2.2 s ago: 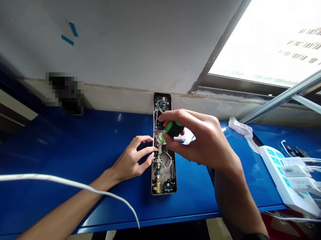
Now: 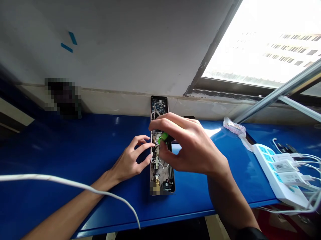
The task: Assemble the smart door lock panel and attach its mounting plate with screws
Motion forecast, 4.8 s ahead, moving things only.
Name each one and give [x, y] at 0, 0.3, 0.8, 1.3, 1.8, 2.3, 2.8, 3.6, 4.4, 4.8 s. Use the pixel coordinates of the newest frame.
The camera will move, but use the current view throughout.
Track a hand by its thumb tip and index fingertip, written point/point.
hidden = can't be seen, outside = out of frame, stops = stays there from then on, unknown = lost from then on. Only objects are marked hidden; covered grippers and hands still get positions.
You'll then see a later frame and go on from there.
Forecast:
green and black screwdriver: [164, 137] [163, 137] [166, 136] [183, 129] [225, 135] [232, 135] [222, 133] [190, 132] [192, 133] [188, 132]
left hand: [150, 154]/[154, 145] [150, 155]/[155, 146] [150, 154]/[154, 147] [155, 151]/[159, 145] [188, 156]/[183, 159] [189, 158]/[185, 161] [178, 151]/[184, 149] [164, 153]/[169, 145] stops
right hand: [163, 140]/[150, 131] [163, 140]/[151, 131] [162, 137]/[151, 131] [182, 135]/[171, 122] [222, 139]/[212, 129] [230, 139]/[219, 129] [215, 138]/[209, 129] [186, 134]/[182, 129] [186, 133]/[184, 131] [179, 134]/[184, 132]

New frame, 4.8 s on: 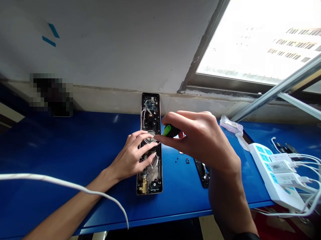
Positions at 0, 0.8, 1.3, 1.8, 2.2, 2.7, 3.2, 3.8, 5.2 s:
green and black screwdriver: [170, 131] [174, 137] [166, 137] [167, 136] [168, 133] [164, 134] [168, 133] [203, 134] [252, 137]
left hand: [152, 153]/[156, 146] [152, 151]/[153, 140] [151, 152]/[153, 140] [152, 154]/[154, 142] [152, 153]/[154, 141] [152, 153]/[154, 141] [152, 154]/[155, 141] [154, 150]/[158, 149] [176, 155]/[174, 161]
right hand: [159, 133]/[166, 131] [157, 138]/[163, 134] [164, 139]/[146, 125] [159, 137]/[155, 132] [160, 135]/[152, 127] [162, 139]/[152, 125] [166, 135]/[153, 126] [188, 136]/[169, 118] [214, 137]/[204, 122]

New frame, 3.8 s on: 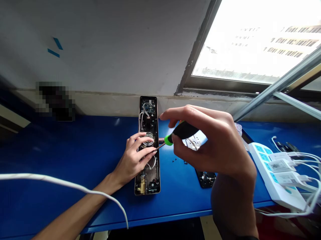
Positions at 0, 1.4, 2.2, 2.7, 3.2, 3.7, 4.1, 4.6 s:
green and black screwdriver: [180, 133] [234, 135] [198, 129] [166, 135] [160, 156] [159, 163] [150, 152] [150, 152]
smart door lock panel: [148, 145] [148, 145] [148, 146] [147, 146] [144, 155] [146, 157] [145, 157] [144, 151]
left hand: [152, 151]/[156, 150] [174, 155]/[172, 162] [152, 140]/[158, 135] [140, 135]/[140, 122] [138, 137]/[135, 125] [137, 138]/[138, 128] [135, 122]/[136, 114] [131, 114]/[134, 111]
right hand: [178, 136]/[160, 119] [206, 137]/[197, 123] [185, 134]/[178, 123] [169, 138]/[169, 135] [161, 155]/[160, 148] [161, 153]/[159, 149] [159, 128]/[159, 128] [139, 121]/[136, 120]

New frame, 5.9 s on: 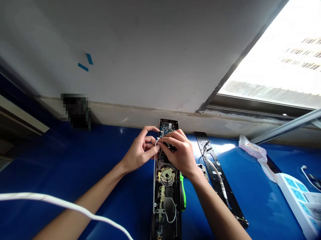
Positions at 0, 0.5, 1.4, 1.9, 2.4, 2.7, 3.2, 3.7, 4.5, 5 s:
left hand: [161, 146]/[158, 132] [157, 140]/[158, 135] [154, 142]/[154, 138] [159, 138]/[164, 137] [144, 126]/[144, 117] [161, 142]/[163, 128] [160, 141]/[162, 129] [165, 146]/[167, 130] [167, 148]/[169, 133] [167, 149]/[169, 132]
right hand: [160, 142]/[158, 143] [164, 143]/[158, 141] [163, 146]/[159, 146] [163, 146]/[158, 147] [159, 152]/[149, 149] [167, 145]/[167, 143] [168, 145]/[170, 148] [177, 155]/[177, 151] [176, 150]/[172, 156] [176, 153]/[171, 158]

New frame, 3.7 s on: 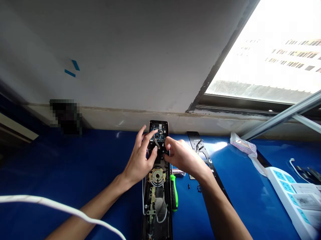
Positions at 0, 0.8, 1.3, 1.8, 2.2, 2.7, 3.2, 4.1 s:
green and black screwdriver: [174, 191] [174, 191] [174, 191] [174, 191] [174, 191] [174, 191] [174, 191] [204, 142]
left hand: [156, 147]/[157, 131] [157, 149]/[158, 134] [158, 149]/[159, 133] [155, 149]/[157, 134] [151, 147]/[154, 133] [152, 147]/[155, 132] [161, 159]/[172, 156] [155, 146]/[158, 134]
right hand: [168, 155]/[167, 151] [166, 151]/[162, 157] [166, 154]/[161, 159] [176, 145]/[172, 143] [159, 146]/[158, 146] [165, 142]/[165, 145] [174, 174]/[179, 175] [195, 146]/[200, 121]

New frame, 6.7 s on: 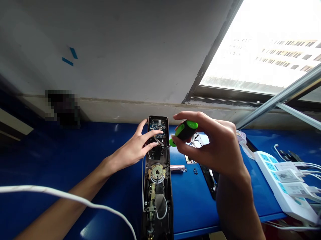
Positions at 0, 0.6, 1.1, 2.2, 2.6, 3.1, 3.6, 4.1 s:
green and black screwdriver: [183, 133] [184, 135] [181, 138] [192, 150] [190, 151] [187, 143] [189, 140] [188, 139]
left hand: [158, 143]/[162, 132] [158, 142]/[162, 133] [157, 142]/[161, 133] [158, 145]/[161, 133] [155, 152]/[163, 133] [153, 146]/[158, 130] [154, 151]/[161, 147] [156, 155]/[163, 150]
right hand: [178, 139]/[174, 122] [170, 137]/[181, 134] [174, 143]/[173, 137] [183, 149]/[166, 138] [182, 151]/[164, 139] [175, 148]/[167, 133] [181, 144]/[170, 129] [179, 144]/[173, 134]

